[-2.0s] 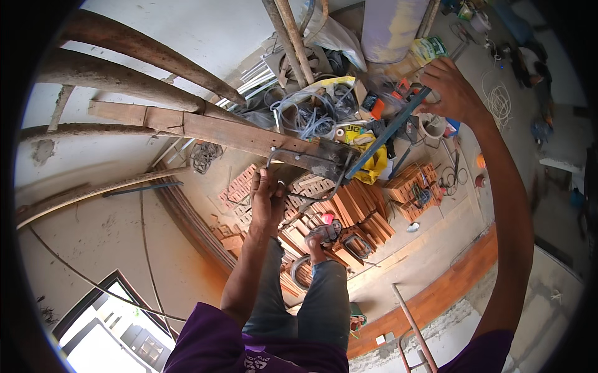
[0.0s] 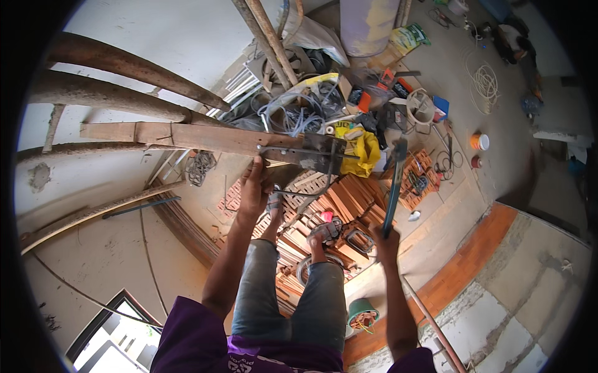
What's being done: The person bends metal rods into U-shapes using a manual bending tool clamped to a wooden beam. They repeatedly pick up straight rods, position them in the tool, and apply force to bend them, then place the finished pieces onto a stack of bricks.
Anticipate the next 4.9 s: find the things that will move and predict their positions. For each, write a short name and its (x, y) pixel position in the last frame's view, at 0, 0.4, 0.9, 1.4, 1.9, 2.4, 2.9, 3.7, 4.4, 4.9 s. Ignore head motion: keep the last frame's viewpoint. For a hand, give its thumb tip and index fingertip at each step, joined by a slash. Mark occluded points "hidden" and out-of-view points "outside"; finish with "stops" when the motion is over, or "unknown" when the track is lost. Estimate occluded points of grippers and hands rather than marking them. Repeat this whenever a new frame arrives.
bent metal rod loop: (299, 172) (291, 170) (286, 163) (325, 222) (328, 245) (327, 246) (318, 252) (317, 246) (309, 261) (324, 223)
blue metal bending lever: (394, 191) (375, 148) (392, 132) (374, 194) (346, 187) (356, 207) (354, 202) (374, 215) (351, 232) (386, 223)
left hand: (258, 158)/(265, 165) (249, 154)/(257, 162) (238, 152)/(251, 166) (331, 210)/(331, 207) (343, 225)/(339, 235) (342, 233)/(336, 236) (315, 227)/(314, 236) (325, 247)/(328, 254) (321, 233)/(321, 250) (281, 222)/(293, 216)
right hand: (372, 223)/(378, 234) (323, 175)/(320, 181) (330, 166)/(327, 170) (350, 222)/(351, 221) (347, 229)/(346, 232) (346, 237)/(346, 239) (347, 235)/(344, 233) (350, 250)/(345, 253) (335, 259)/(335, 257) (350, 236)/(344, 240)

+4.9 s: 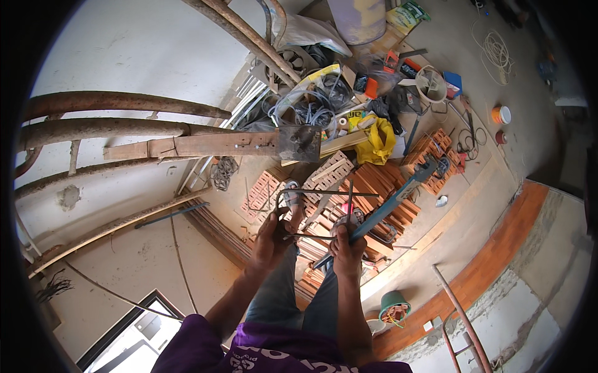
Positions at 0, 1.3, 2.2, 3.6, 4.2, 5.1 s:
bent metal rod loop: (315, 214) (283, 172) (290, 169) (301, 236) (306, 202) (318, 214)
blue metal bending lever: (381, 212) (382, 209) (355, 184) (350, 218) (352, 213) (355, 207)
left hand: (272, 216)/(285, 210) (244, 174)/(254, 166) (250, 164)/(257, 169) (272, 232)/(276, 244) (296, 212)/(296, 227) (298, 210)/(298, 222)
right hand: (342, 227)/(338, 231) (367, 237)/(366, 247) (361, 223)/(351, 226) (338, 241)/(340, 246) (345, 212)/(343, 217) (338, 203)/(329, 204)

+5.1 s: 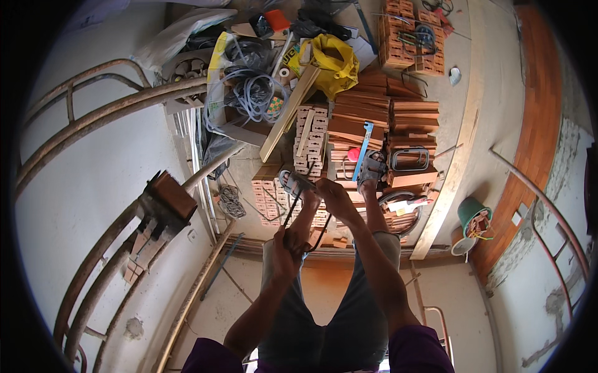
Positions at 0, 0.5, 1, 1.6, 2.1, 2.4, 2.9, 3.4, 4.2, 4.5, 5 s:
bent metal rod loop: (307, 213) (310, 238) (315, 242) (318, 237) (312, 244) (310, 245) (306, 242) (295, 231) (289, 272) (292, 275) (297, 297)
left hand: (279, 227)/(287, 240) (300, 217)/(307, 218) (314, 234)/(305, 225) (317, 223)/(305, 207) (311, 224)/(300, 208) (309, 224)/(309, 221) (313, 207)/(312, 212) (296, 203)/(302, 203) (269, 227)/(285, 241) (263, 238)/(281, 242) (279, 263)/(295, 270)
right hand: (323, 181)/(316, 187) (304, 215)/(313, 219) (306, 227)/(312, 231) (307, 219)/(313, 222) (299, 232)/(307, 233) (302, 229)/(312, 231) (301, 234)/(309, 229) (285, 249)/(294, 241) (285, 264)/(289, 260) (285, 260)/(293, 257) (292, 274)/(299, 273)

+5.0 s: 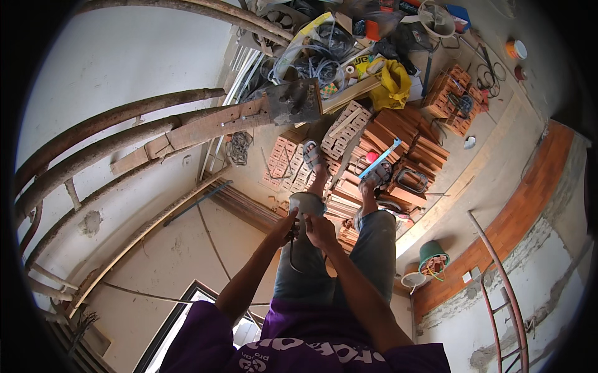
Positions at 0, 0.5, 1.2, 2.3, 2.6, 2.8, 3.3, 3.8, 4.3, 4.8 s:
bent metal rod loop: (296, 241) (302, 231) (307, 226) (298, 268) (300, 332) (303, 355) (312, 351) (330, 250) (322, 221) (320, 207)
left hand: (296, 205)/(301, 218) (311, 205)/(305, 216) (319, 210)/(307, 217) (312, 254)/(304, 271) (316, 337)/(309, 350) (315, 351)/(306, 364) (320, 355)/(323, 365) (340, 238)/(345, 244) (329, 236)/(335, 205) (297, 194)/(339, 188)
right hand: (306, 217)/(308, 220) (315, 214)/(317, 217) (314, 219)/(316, 215) (358, 264)/(353, 287) (350, 351)/(349, 355) (342, 367)/(341, 371) (347, 360)/(348, 365) (352, 250)/(352, 222) (323, 254)/(359, 203) (330, 237)/(366, 197)

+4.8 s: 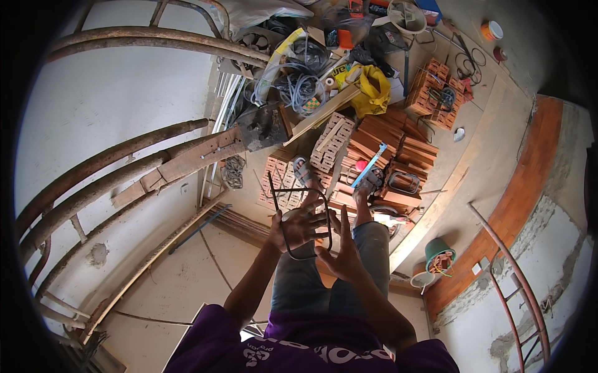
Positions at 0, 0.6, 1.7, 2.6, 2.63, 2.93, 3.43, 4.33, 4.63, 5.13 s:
bent metal rod loop: (303, 222) (314, 208) (317, 210) (268, 150) (266, 149) (262, 148) (260, 155) (224, 184) (228, 177) (284, 154)
blue metal bending lever: (368, 166) (368, 166) (367, 173) (337, 131) (343, 129) (296, 132) (290, 135) (378, 162) (410, 182) (403, 179)
left hand: (277, 212)/(320, 201) (305, 198)/(331, 193) (328, 229)/(326, 197) (285, 191)/(266, 155) (284, 191)/(265, 155) (280, 186)/(261, 152) (279, 187)/(263, 156) (204, 214)/(261, 174) (228, 195)/(246, 165) (255, 164)/(273, 163)
right hand: (314, 249)/(345, 207) (333, 221)/(342, 199) (360, 177)/(369, 170) (352, 203)/(362, 193) (351, 207)/(359, 196) (336, 175)/(351, 167) (326, 183)/(340, 170) (382, 213)/(368, 220) (396, 226)/(393, 224) (396, 223)/(395, 224)

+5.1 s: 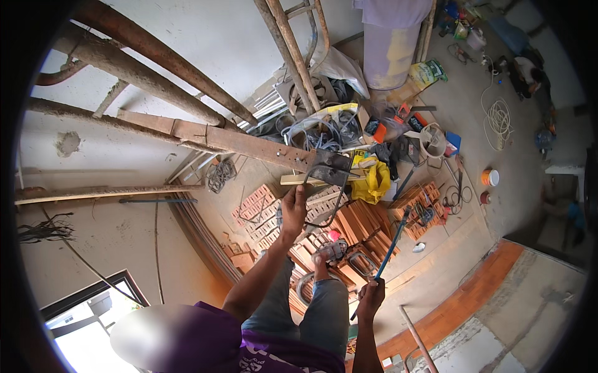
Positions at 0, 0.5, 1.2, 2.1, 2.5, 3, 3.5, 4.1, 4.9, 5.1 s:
bent metal rod loop: (322, 194) (312, 191) (312, 192) (314, 193) (313, 190) (314, 189) (310, 192) stops
blue metal bending lever: (388, 254) (403, 213) (382, 160) (371, 151) (379, 161) (377, 161) (367, 150) (365, 151) (368, 156) (369, 161)
left hand: (298, 187)/(308, 195) (286, 180)/(291, 191) (288, 185)/(294, 194) (290, 185)/(295, 196) (291, 178)/(297, 189) (287, 182)/(296, 189) (292, 184)/(299, 194) (299, 169)/(297, 187) stops
right hand: (374, 280)/(369, 282) (409, 232)/(408, 238) (407, 148)/(414, 137) (390, 134)/(390, 112) (400, 149)/(402, 128) (401, 148)/(403, 130) (391, 131)/(390, 110) (386, 132)/(391, 112) (391, 139)/(392, 117) (394, 147)/(398, 128)

